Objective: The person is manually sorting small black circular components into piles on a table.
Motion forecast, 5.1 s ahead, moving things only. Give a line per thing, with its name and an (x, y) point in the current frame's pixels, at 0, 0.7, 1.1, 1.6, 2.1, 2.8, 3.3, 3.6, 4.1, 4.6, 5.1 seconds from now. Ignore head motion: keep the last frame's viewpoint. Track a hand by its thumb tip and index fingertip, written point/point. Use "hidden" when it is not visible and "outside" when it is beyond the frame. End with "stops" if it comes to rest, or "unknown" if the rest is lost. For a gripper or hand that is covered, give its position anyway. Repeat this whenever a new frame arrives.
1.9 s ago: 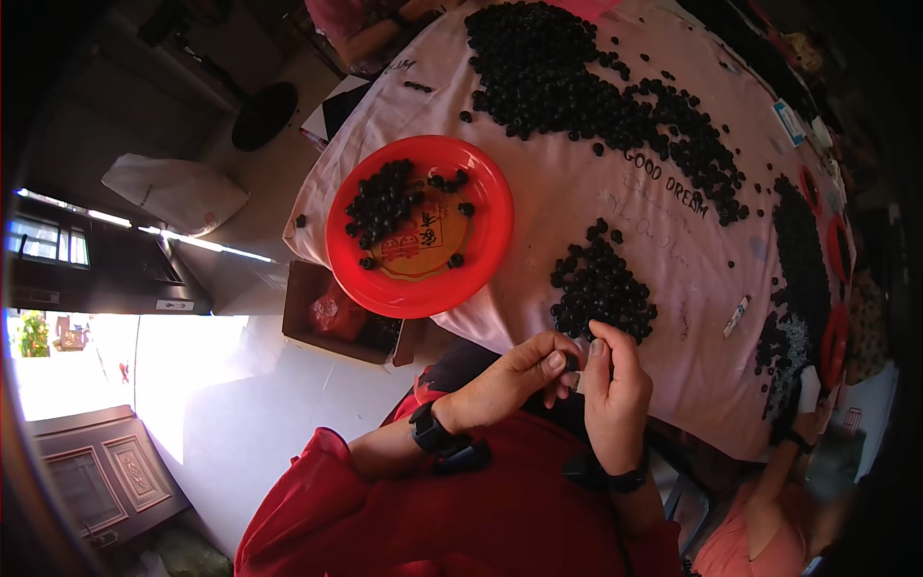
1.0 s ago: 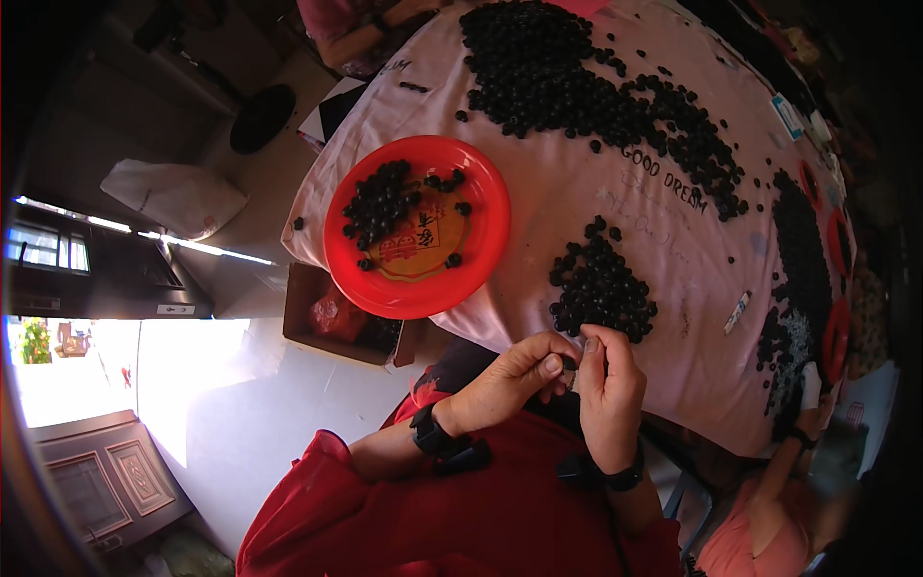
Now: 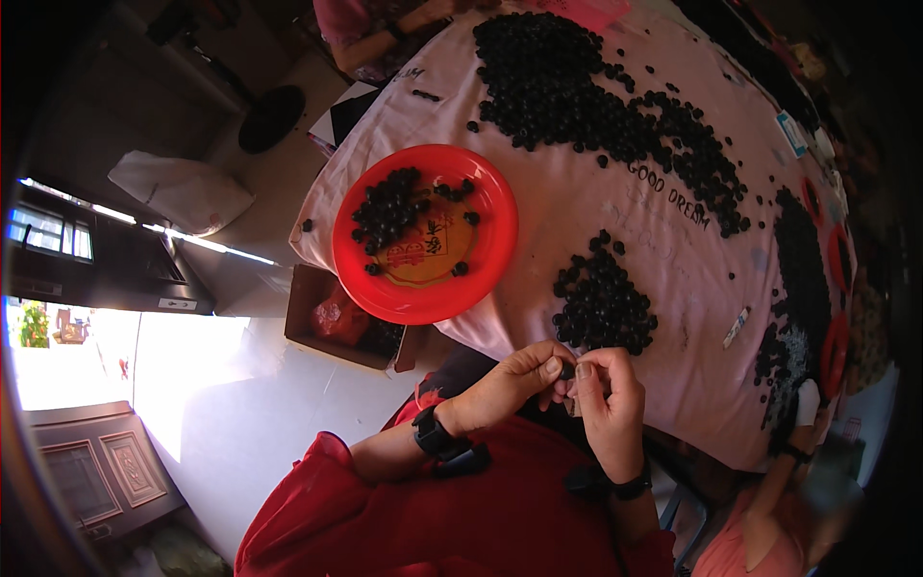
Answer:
small black rubber ring: (568, 371) (564, 358) (461, 255) hidden hidden hidden hidden hidden hidden hidden hidden
small black rubber ring: hidden hidden hidden hidden (579, 333) (593, 365) (591, 365) (590, 370) (584, 374) stops
small metal trimming blade: (577, 402) (567, 406) (615, 377) (629, 379) (627, 379) (595, 409) (598, 404) (596, 407) (595, 392) stops
left hand: (559, 361)/(579, 369) (556, 350)/(574, 358) (440, 272)/(466, 260) (555, 331)/(557, 310) (578, 343)/(579, 325) (582, 351)/(600, 356) (579, 354)/(601, 363) (577, 361)/(596, 370) (580, 363)/(596, 375) stops
right hand: (579, 368)/(582, 365) (566, 370)/(575, 351) (622, 353)/(618, 337) (644, 350)/(633, 340) (639, 351)/(629, 340) (605, 376)/(607, 356) (607, 372)/(608, 353) (603, 375)/(603, 358) (611, 358)/(611, 335) (609, 360)/(609, 336) (606, 361)/(603, 340)

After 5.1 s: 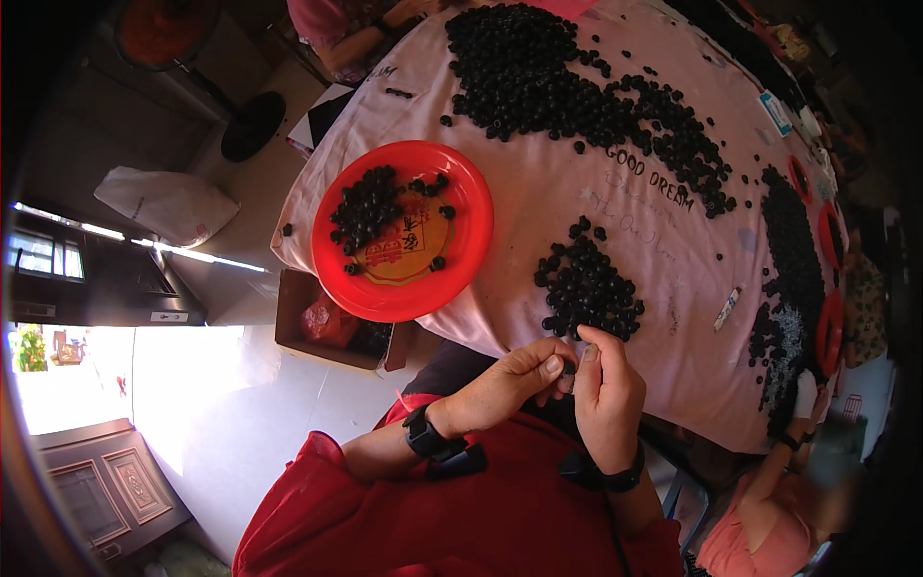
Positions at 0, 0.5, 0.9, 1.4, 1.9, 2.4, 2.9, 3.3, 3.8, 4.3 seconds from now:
small metal trimming blade: (575, 382) (574, 380) (573, 379) (608, 371) (589, 392) (568, 403) (567, 404) (569, 399) (571, 400) (573, 381)
left hand: (561, 357)/(579, 371) (559, 361)/(577, 373) (556, 359)/(576, 370) (553, 355)/(576, 363) (547, 351)/(574, 353) (548, 347)/(567, 365) (550, 350)/(565, 369) (550, 351)/(572, 365) stops
right hand: (591, 350)/(586, 328) (589, 349)/(583, 332) (588, 352)/(585, 334) (630, 338)/(622, 321) (600, 357)/(595, 343) (573, 367)/(573, 355) (569, 367)/(569, 360) (574, 361)/(572, 355) (573, 364)/(570, 353) (589, 345)/(587, 331)

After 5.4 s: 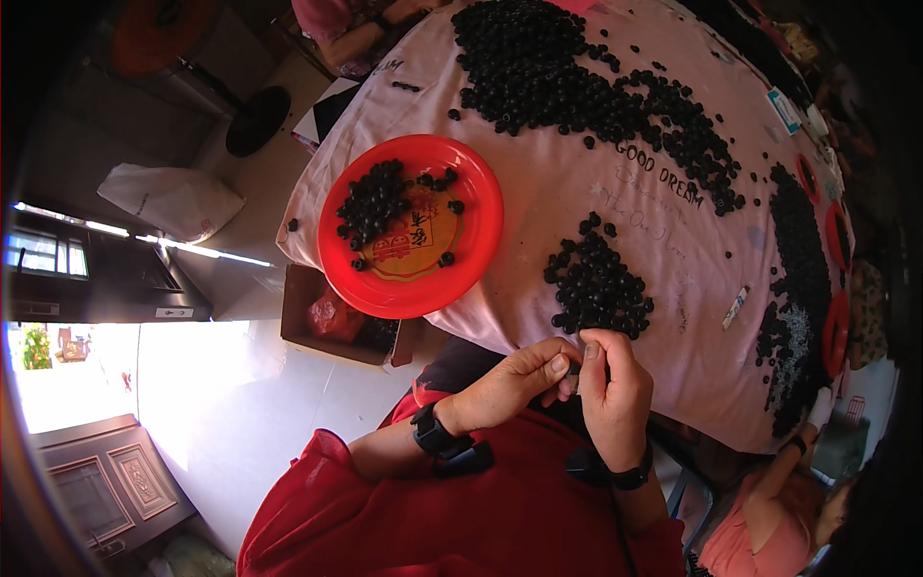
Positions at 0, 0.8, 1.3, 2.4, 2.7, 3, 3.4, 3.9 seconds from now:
small black rubber ring: hidden (573, 367) (574, 369) (572, 363) (569, 366) (567, 358) (551, 330) hidden
small metal trimming blade: (580, 382) (582, 380) (580, 380) (579, 376) (605, 369) (571, 399) (591, 377) (603, 364)
right hand: (592, 345)/(590, 335) (596, 348)/(593, 336) (594, 345)/(592, 335) (595, 347)/(592, 334) (620, 336)/(615, 326) (574, 361)/(578, 355) (600, 342)/(598, 339) (611, 341)/(604, 335)

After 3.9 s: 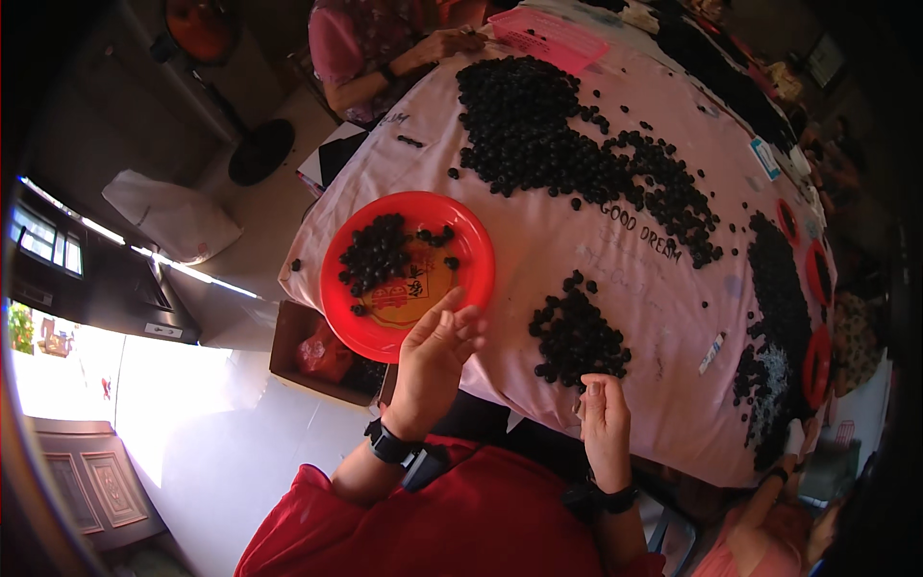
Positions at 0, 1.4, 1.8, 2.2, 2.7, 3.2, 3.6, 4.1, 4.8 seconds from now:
small metal trimming blade: (581, 408) (615, 351) (614, 324) (620, 310) (663, 253) (634, 192) (622, 178) (618, 181) hidden
bunch of black rubber rings: hidden (595, 180) (595, 180) (595, 180) (595, 180) (595, 180) (594, 184) (592, 193) (590, 263)
left hand: (444, 312)/(461, 297) (548, 328)/(540, 299) (567, 309)/(560, 284) (582, 299)/(576, 274) (592, 227)/(578, 204) (567, 208)/(551, 189) (568, 208)/(552, 186) (565, 213)/(555, 186) (555, 258)/(565, 237)
right hand: (589, 387)/(583, 381) (624, 351)/(624, 332) (618, 323)/(613, 307) (624, 314)/(617, 297) (656, 249)/(653, 247) (641, 194)/(635, 178) (627, 186)/(617, 166) (620, 191)/(603, 166) (615, 256)/(586, 234)

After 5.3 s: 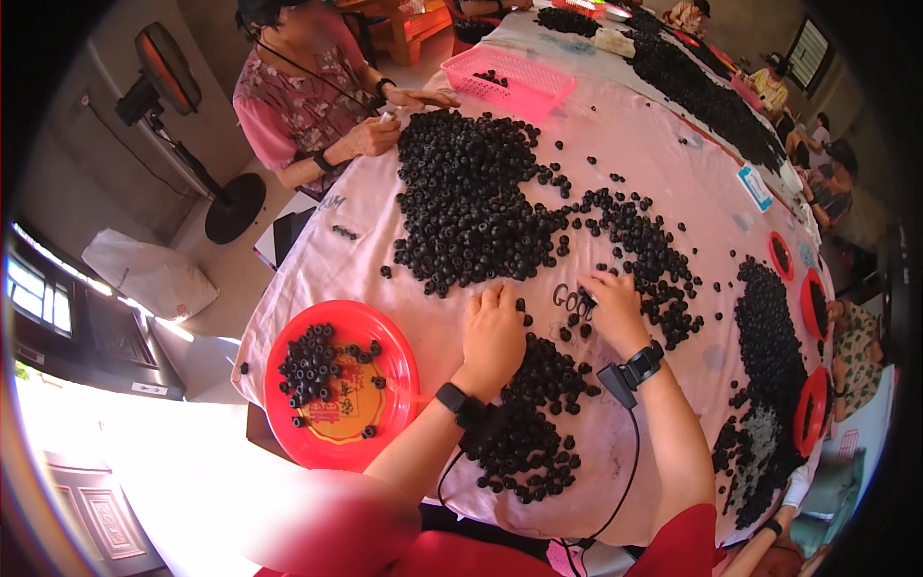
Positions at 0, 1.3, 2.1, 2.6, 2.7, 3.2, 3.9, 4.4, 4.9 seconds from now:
small metal trimming blade: hidden (572, 377) (589, 379) (579, 407) (572, 421) (580, 398) (592, 428) (573, 432) (563, 451)
bunch of black rubber rings: (547, 374) (544, 392) (560, 399) (550, 416) (548, 421) (538, 417) (529, 432) (517, 435) (510, 439)
left hand: (513, 315)/(510, 288) (511, 360)/(530, 352) (538, 369)/(542, 350) (542, 401)/(539, 401) (536, 413)/(535, 412) (501, 394)/(507, 370) (490, 436)/(497, 411) (485, 447)/(483, 421) (481, 455)/(472, 434)
right hand: (605, 302)/(585, 280) (573, 386)/(546, 364) (597, 384)/(581, 357) (574, 418)/(554, 400) (570, 428)/(550, 409) (587, 403)/(567, 377) (601, 442)/(591, 414) (580, 439)/(572, 413) (571, 462)/(565, 438)

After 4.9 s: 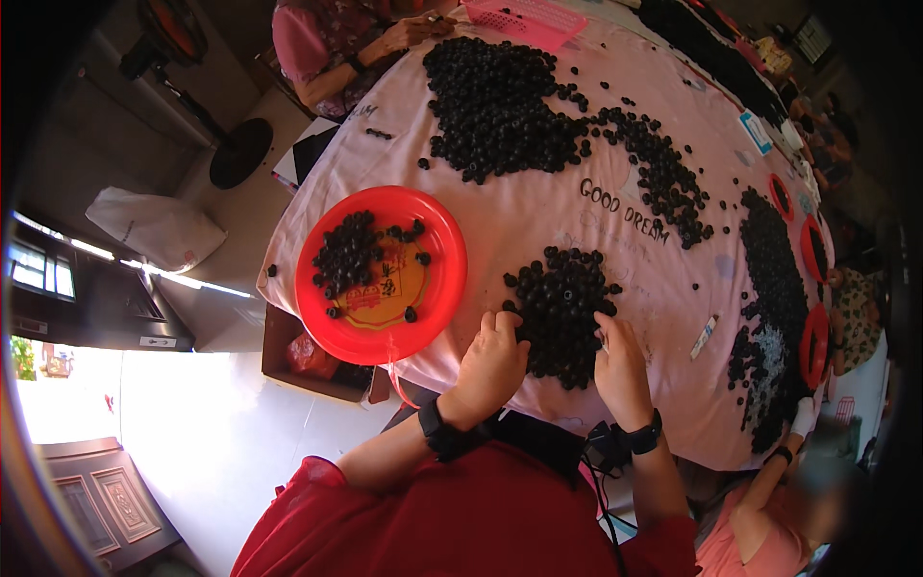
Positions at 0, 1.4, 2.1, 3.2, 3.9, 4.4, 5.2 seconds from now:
small metal trimming blade: (601, 338) (591, 385) (602, 344) (598, 385) (588, 390) (570, 410) (559, 408)
left hand: (522, 343)/(512, 322) (549, 331)/(552, 321) (542, 342)/(538, 328) (543, 371)/(559, 366) (541, 381)/(555, 377) (540, 375)/(559, 386) (544, 381)/(563, 394)
right hand: (609, 349)/(603, 323) (589, 381)/(581, 378) (606, 343)/(604, 309) (600, 386)/(597, 376) (592, 389)/(587, 380) (577, 395)/(578, 396) (573, 383)/(574, 358)

